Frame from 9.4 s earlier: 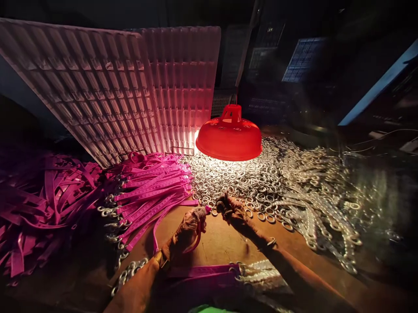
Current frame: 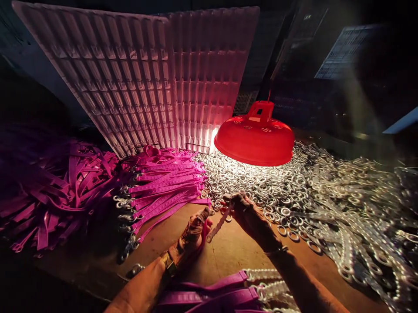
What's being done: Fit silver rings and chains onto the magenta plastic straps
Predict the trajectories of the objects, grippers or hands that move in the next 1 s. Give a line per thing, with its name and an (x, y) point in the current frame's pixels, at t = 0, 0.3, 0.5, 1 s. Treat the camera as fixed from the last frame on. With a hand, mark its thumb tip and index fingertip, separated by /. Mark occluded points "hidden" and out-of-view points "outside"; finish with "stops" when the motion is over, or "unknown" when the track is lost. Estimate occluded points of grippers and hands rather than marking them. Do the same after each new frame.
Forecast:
magenta plastic strap: (204, 235) (205, 244) (200, 266) (200, 273)
silver chain with ring: (220, 223) (227, 211) (249, 267) (255, 272)
left hand: (208, 211)/(210, 218) (211, 215)/(211, 222) (216, 217)/(216, 226) (227, 232)/(220, 239)
right hand: (233, 197)/(232, 201) (232, 205)/(233, 207) (223, 217)/(221, 214) (221, 221)/(225, 225)

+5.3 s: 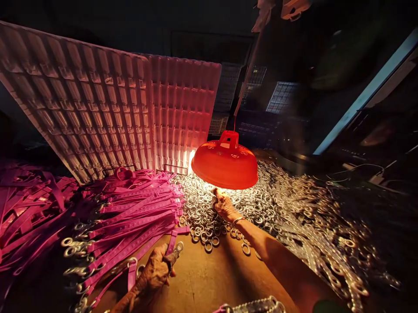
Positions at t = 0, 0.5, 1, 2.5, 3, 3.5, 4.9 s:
magenta plastic strap: hidden (134, 254) (183, 242) (152, 293) (151, 288) (143, 286) (144, 294)
silver chain with ring: hidden hidden hidden (199, 274) (200, 271) (206, 262) (200, 253)
right hand: (216, 201)/(210, 197) (211, 190)/(204, 187) (210, 233)/(205, 231) (208, 280)/(203, 278) (206, 278)/(205, 273) (215, 218)/(215, 222) (202, 244)/(203, 250)

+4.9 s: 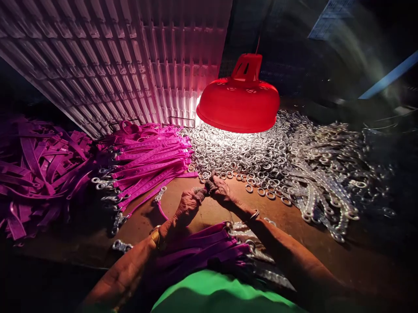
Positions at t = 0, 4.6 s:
left hand: (209, 192)/(205, 197) (198, 181)/(199, 181)

